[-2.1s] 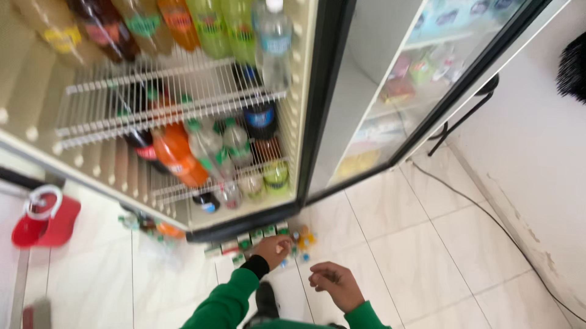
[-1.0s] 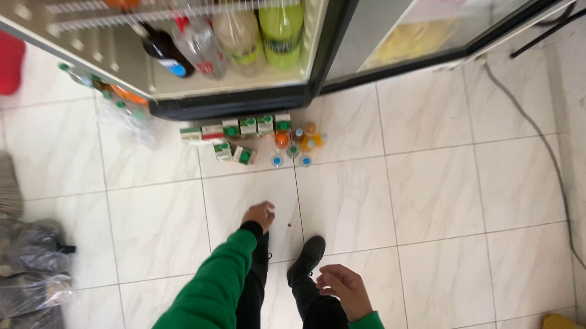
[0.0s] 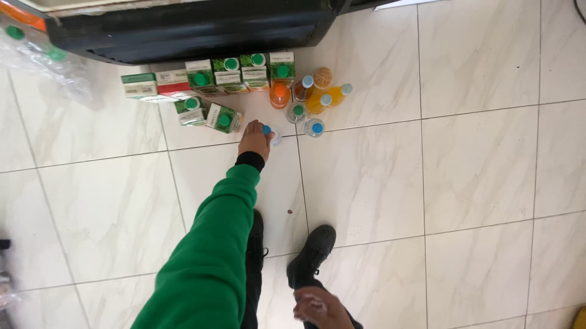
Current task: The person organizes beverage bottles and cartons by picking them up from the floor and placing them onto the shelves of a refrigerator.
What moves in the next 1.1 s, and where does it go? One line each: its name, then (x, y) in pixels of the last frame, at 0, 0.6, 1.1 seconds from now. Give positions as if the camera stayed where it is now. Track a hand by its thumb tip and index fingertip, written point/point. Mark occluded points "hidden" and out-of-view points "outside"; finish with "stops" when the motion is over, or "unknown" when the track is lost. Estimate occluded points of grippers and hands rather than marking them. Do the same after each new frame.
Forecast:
left hand: (272, 132)/(262, 124) (156, 90)/(252, 131) unknown
right hand: (300, 306)/(296, 295) outside/(448, 307) unknown

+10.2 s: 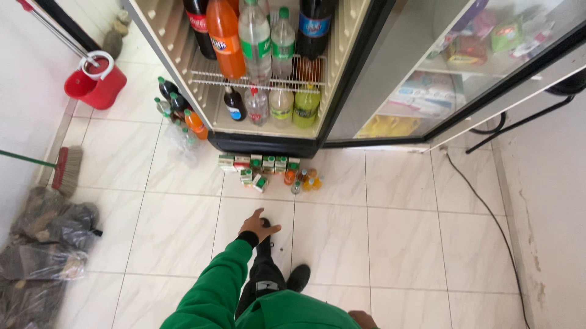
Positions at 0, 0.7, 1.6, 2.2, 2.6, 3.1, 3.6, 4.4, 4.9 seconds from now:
left hand: (281, 227)/(262, 209) (279, 262)/(271, 254) (280, 266)/(275, 258) (218, 253)/(216, 247) (164, 234)/(162, 231) (165, 235)/(163, 236) (168, 229)/(155, 246) (154, 237)/(147, 246) (111, 223)/(91, 234)
right hand: (346, 316)/(343, 319) (345, 320)/(341, 323) (330, 323)/(331, 324) (286, 302)/(290, 303) (247, 276)/(252, 275) (237, 273)/(244, 273) (227, 279)/(240, 283) (265, 285)/(265, 289) (209, 250)/(214, 254)

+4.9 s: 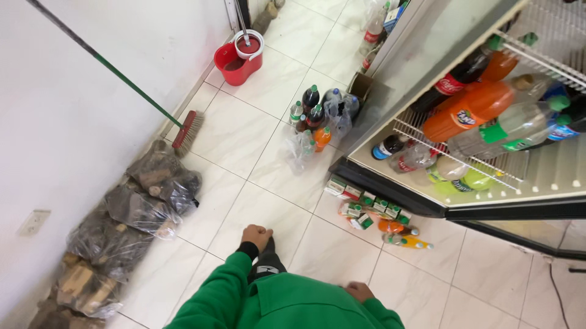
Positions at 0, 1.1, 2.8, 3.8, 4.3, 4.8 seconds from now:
small brown drink bottle with gray cap: hidden (301, 127) (301, 127) (282, 132) (296, 161) (334, 251)
small clear bottle with green cap and label: hidden (303, 111) (312, 117) (315, 117) (340, 160) (380, 324)
clear plastic wrap: (298, 151) (298, 151) (294, 141) (286, 152) (302, 175) (326, 301)
left hand: (272, 230)/(258, 237) (254, 150)/(243, 150) (248, 159)/(246, 158) (285, 127)/(284, 131) (294, 160)/(292, 157) (343, 251)/(341, 248)
right hand: (341, 287)/(344, 293) (297, 169)/(301, 174) (307, 144)/(306, 137) (301, 160)/(302, 151) (318, 205)/(331, 193) outside/(363, 319)

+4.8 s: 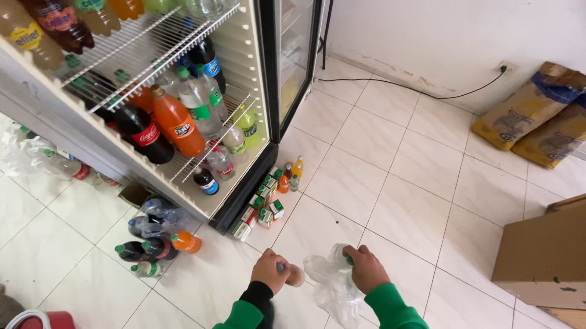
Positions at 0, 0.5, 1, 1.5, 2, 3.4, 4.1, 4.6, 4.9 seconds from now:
small brown drink bottle with gray cap: (290, 273) (307, 221) (309, 213) hidden hidden (295, 230) stops
small clear bottle with green cap and label: (342, 255) (361, 183) (333, 169) (306, 196) (302, 202) (304, 205) stops
clear plastic wrap: (333, 287) (352, 209) (333, 195) (313, 212) (307, 215) (313, 217) stops
left hand: (289, 267)/(287, 269) (314, 223)/(314, 222) (313, 210)/(314, 211) (301, 223)/(301, 223) (293, 226)/(291, 226) (296, 206)/(295, 207) (298, 209)/(294, 208) (303, 207)/(298, 205) (304, 208)/(301, 206)
right hand: (360, 264)/(346, 256) (376, 204)/(362, 197) (345, 182)/(333, 182) (313, 197)/(305, 198) (304, 202)/(297, 200) (302, 201)/(298, 201) (301, 203)/(298, 203) (301, 201)/(300, 200) (307, 201)/(306, 201)

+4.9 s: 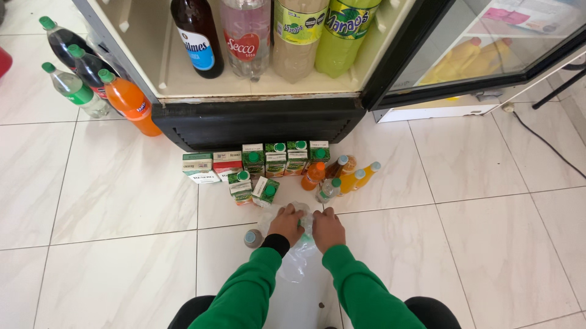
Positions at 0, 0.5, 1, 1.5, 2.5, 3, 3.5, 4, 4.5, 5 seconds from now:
small clear bottle with green cap and label: (306, 228) (307, 229) (309, 233) (308, 237) (302, 229) (309, 233) (289, 207) (279, 265) (260, 236) (210, 223)
small clear bottle with green cap and label: hidden hidden hidden hidden hidden hidden hidden (315, 220) (331, 226) (278, 229)
clear plastic wrap: (295, 251) (296, 247) (298, 249) (297, 253) (292, 251) (292, 255) (285, 260) (295, 251) stops
left hand: (301, 226)/(301, 218) (304, 224)/(304, 218) (305, 231)/(310, 222) (309, 243)/(310, 230) (306, 216)/(294, 212) (311, 230)/(306, 221) (263, 176)/(276, 167) (304, 206)/(306, 205) (286, 194)/(273, 196) (228, 189)/(216, 200)
right hand: (316, 223)/(316, 221) (317, 217)/(317, 215) (324, 220)/(321, 216) (319, 236)/(316, 231) (297, 233)/(306, 224) (298, 236)/(306, 236) (293, 243)/(307, 238) (322, 214)/(332, 209) (340, 220)/(349, 214) (286, 230)/(290, 223)

